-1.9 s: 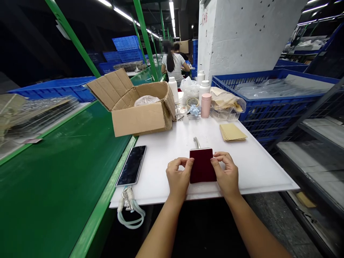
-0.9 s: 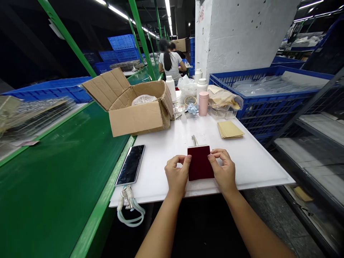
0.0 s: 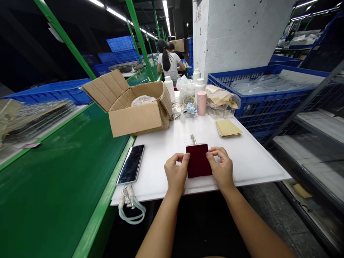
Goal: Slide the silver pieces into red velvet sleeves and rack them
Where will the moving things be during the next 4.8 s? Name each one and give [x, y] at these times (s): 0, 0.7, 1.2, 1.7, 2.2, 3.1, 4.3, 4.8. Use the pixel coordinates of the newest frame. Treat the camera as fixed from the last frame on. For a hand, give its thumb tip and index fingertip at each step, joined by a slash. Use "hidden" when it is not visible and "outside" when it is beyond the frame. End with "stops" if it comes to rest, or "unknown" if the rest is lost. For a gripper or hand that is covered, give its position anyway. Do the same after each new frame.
left hand: [188, 154]/[187, 159] [189, 153]/[187, 158] [190, 153]/[188, 158] [190, 153]/[187, 159] [190, 151]/[186, 160] [199, 148]/[197, 140] [189, 154]/[185, 152] [194, 169]/[194, 163]
right hand: [209, 153]/[209, 158] [210, 152]/[209, 157] [209, 153]/[209, 157] [210, 153]/[209, 158] [208, 152]/[210, 158] [209, 155]/[208, 157] [200, 152]/[204, 145] [201, 167]/[202, 157]

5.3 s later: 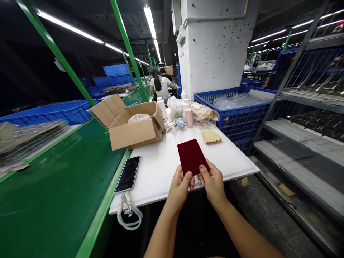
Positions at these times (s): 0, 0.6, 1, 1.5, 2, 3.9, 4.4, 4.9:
red velvet pad: [192, 158] [197, 161] [199, 166] [199, 169] [200, 171] outside hidden hidden
silver square-based metal stand: [192, 159] [198, 164] [198, 167] [198, 169] [199, 169] outside hidden hidden
left hand: [192, 170]/[193, 168] [196, 183]/[195, 169] [193, 191]/[198, 173] [196, 187]/[199, 177] [198, 190]/[200, 179] unknown
right hand: [200, 165]/[197, 157] [205, 175]/[201, 163] [214, 173]/[206, 164] [206, 179]/[204, 170] [218, 170]/[210, 179] outside unknown

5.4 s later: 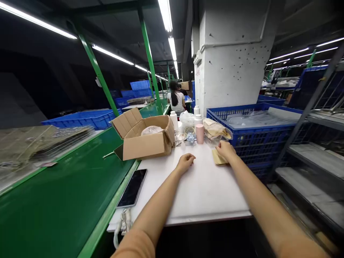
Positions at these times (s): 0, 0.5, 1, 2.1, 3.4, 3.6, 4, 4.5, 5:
red velvet pad: hidden [216, 152] [210, 149] [200, 155] [193, 162] [192, 167] [189, 166] stops
tan backing paper: hidden [216, 152] [210, 149] [200, 155] hidden hidden hidden hidden hidden
left hand: [195, 158]/[197, 160] [190, 156]/[193, 158] [193, 157]/[194, 155] [191, 154]/[191, 153] [190, 152]/[189, 151] [192, 154]/[193, 152] [195, 158]/[195, 149] [194, 160]/[196, 148] [195, 161]/[196, 148]
right hand: [219, 148]/[221, 150] [213, 154]/[217, 150] [206, 151]/[209, 145] [200, 157]/[199, 148] [200, 152]/[200, 153] [200, 154]/[199, 154] [198, 158]/[197, 159] [198, 158]/[197, 159] [197, 159]/[197, 161]

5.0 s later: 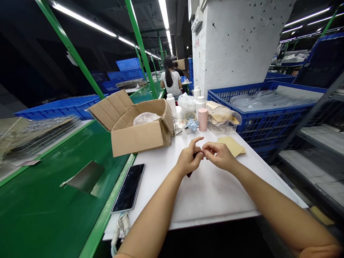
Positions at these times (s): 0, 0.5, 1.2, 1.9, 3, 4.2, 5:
red velvet pad: [192, 162] [193, 161] [192, 161] [193, 160] [206, 152] [200, 144] [185, 137]
tan backing paper: hidden hidden hidden hidden [207, 152] [207, 146] [237, 120]
left hand: [202, 155]/[203, 138] [203, 157]/[204, 139] [202, 156]/[203, 139] [203, 158]/[205, 140] [206, 151]/[205, 151] [197, 144]/[197, 146] [176, 140]/[178, 139]
right hand: [205, 152]/[204, 155] [203, 154]/[203, 156] [203, 155]/[204, 157] [204, 156]/[204, 157] [205, 149]/[207, 149] [208, 142]/[211, 144] [240, 125]/[237, 122]

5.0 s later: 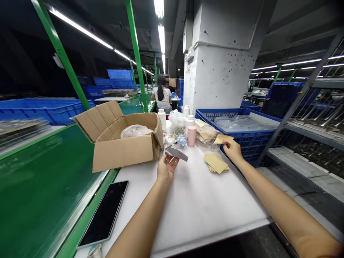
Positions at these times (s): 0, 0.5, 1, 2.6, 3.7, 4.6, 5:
red velvet pad: [177, 153] [179, 157] [180, 157] [264, 206] [209, 252] [193, 210] [193, 210]
silver square-based metal stand: hidden hidden hidden outside [190, 192] stops
tan backing paper: [223, 140] [213, 135] [205, 131] hidden hidden hidden hidden
left hand: [168, 156]/[169, 155] [169, 156]/[171, 155] [171, 156]/[173, 155] outside [193, 253]/[189, 253] [181, 203]/[178, 209] [181, 203]/[179, 208]

